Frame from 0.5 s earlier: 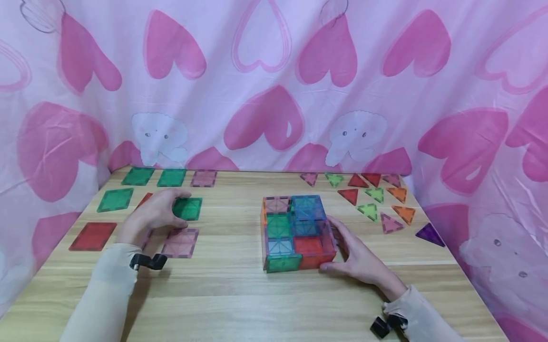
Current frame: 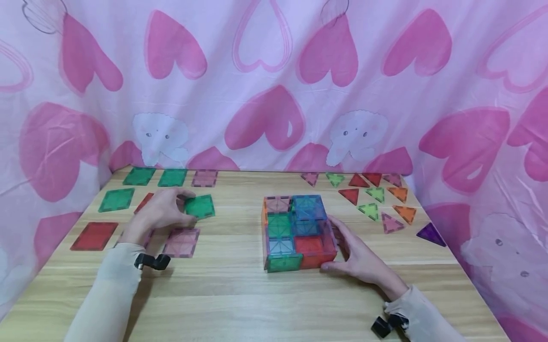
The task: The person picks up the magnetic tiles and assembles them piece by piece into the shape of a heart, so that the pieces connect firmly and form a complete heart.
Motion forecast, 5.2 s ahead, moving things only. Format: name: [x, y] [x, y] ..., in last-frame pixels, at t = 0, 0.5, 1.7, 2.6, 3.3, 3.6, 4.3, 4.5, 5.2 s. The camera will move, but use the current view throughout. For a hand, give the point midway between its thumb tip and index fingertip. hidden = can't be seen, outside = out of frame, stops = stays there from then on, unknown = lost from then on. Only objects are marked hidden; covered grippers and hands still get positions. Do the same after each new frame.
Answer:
green square magnetic tile: [199, 206] [264, 200] [282, 208] stops
pink square magnetic tile: [181, 243] [181, 243] [181, 243] [185, 243] [252, 230] [306, 239] [321, 238] [322, 237] [318, 235]
left hand: [196, 208] [259, 204] [232, 206] [189, 246] [256, 232] [308, 242] [327, 240] [326, 241] [303, 219]

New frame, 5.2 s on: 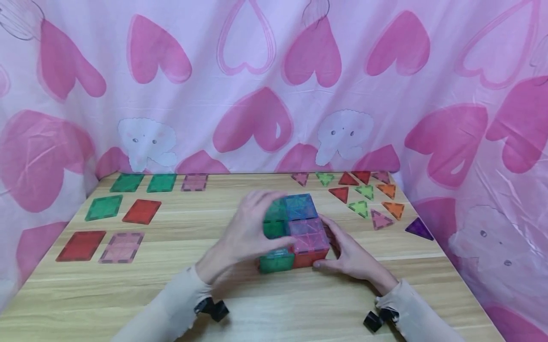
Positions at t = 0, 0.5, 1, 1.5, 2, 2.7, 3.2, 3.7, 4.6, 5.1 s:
multicolored magnetic tile box: [291, 233] [291, 233] [290, 233] [290, 233] [291, 233] [291, 232] [290, 232] [279, 227] [249, 192] [247, 187]
green square magnetic tile: [275, 210] [275, 210] [275, 210] [275, 210] [275, 210] [275, 210] [271, 209] [260, 204] [236, 172] [233, 168]
pink square magnetic tile: [308, 235] [308, 235] [308, 235] [308, 235] [308, 235] [308, 235] [308, 235] [296, 229] [264, 192] [260, 186]
red square magnetic tile: [141, 212] [141, 212] [143, 212] [151, 210] [230, 212] [274, 236] [274, 238] [261, 230] [233, 192] [231, 186]
left hand: [292, 219] [176, 198] [148, 210] [151, 210] [225, 216] [272, 241] [270, 238] [255, 240] [229, 207] [224, 203]
right hand: [317, 240] [316, 240] [316, 240] [317, 240] [317, 240] [317, 240] [317, 240] [304, 235] [271, 199] [268, 198]

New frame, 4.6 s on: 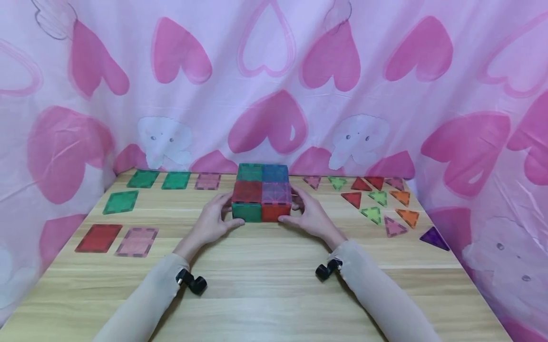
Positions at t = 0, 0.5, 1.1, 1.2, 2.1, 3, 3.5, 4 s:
pink triangular magnetic tile: [313, 181] [313, 181] [313, 181] [311, 182] [319, 213] [300, 236] [298, 242] [289, 244]
light green triangular magnetic tile: [372, 214] [372, 214] [372, 214] [372, 214] [372, 214] [372, 214] [368, 214] [360, 222]
left hand: [241, 207] [237, 203] [236, 205] [235, 205] [234, 203] [286, 238] [300, 249] [294, 248]
right hand: [283, 201] [281, 199] [317, 193] [317, 194] [323, 225] [339, 224] [371, 219] [361, 227]

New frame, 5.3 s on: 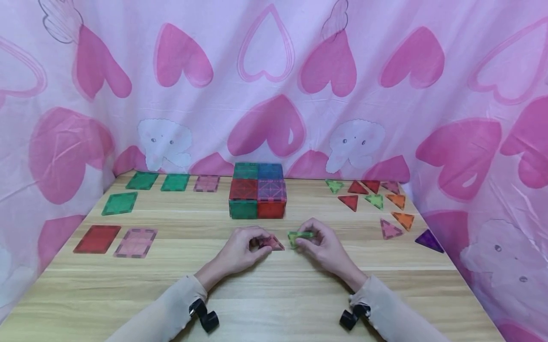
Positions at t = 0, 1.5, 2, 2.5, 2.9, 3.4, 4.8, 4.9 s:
pink triangular magnetic tile: [271, 243] [268, 242] [268, 243] [268, 242] [268, 242] [298, 239] [296, 180] [296, 180]
light green triangular magnetic tile: [298, 238] [284, 239] [285, 239] [284, 238] [284, 239] [314, 237] [303, 182] [302, 182]
pink triangular magnetic tile: [390, 229] [386, 228] [360, 239] [308, 242] [302, 241] [332, 242] [307, 195] [307, 195]
right hand: [299, 239] [387, 230] [359, 240] [306, 247] [296, 248] [326, 246] [308, 198] [308, 198]

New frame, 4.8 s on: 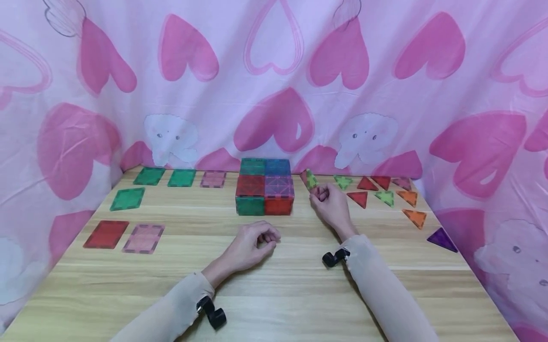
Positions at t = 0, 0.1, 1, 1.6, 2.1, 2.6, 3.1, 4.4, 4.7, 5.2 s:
red triangular magnetic tile: [359, 198] [359, 198] [358, 200] [341, 227] [303, 243] [289, 250] [285, 244] stops
purple triangular magnetic tile: [442, 239] [442, 239] [442, 239] [442, 239] [442, 239] [442, 239] [442, 239] [379, 242] [334, 239] [324, 229]
right hand: [315, 195] [316, 195] [363, 206] [346, 232] [310, 247] [299, 255] [364, 223] [378, 235] [334, 238] [315, 232]

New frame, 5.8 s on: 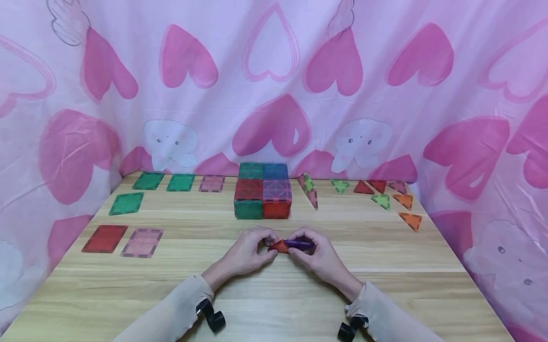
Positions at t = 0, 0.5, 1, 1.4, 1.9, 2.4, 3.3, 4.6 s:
red triangular magnetic tile: [280, 247] [281, 247] [282, 246] [282, 247] [282, 246] [282, 246] [283, 246] [338, 207]
purple triangular magnetic tile: [299, 244] [299, 244] [299, 245] [299, 245] [298, 245] [298, 244] [299, 244] [348, 212]
orange triangular magnetic tile: [412, 220] [412, 220] [412, 220] [410, 219] [399, 225] [344, 239] [315, 246] [357, 225]
right hand: [289, 247] [292, 247] [356, 225] [418, 222] [403, 225] [347, 243] [312, 251] [358, 229]

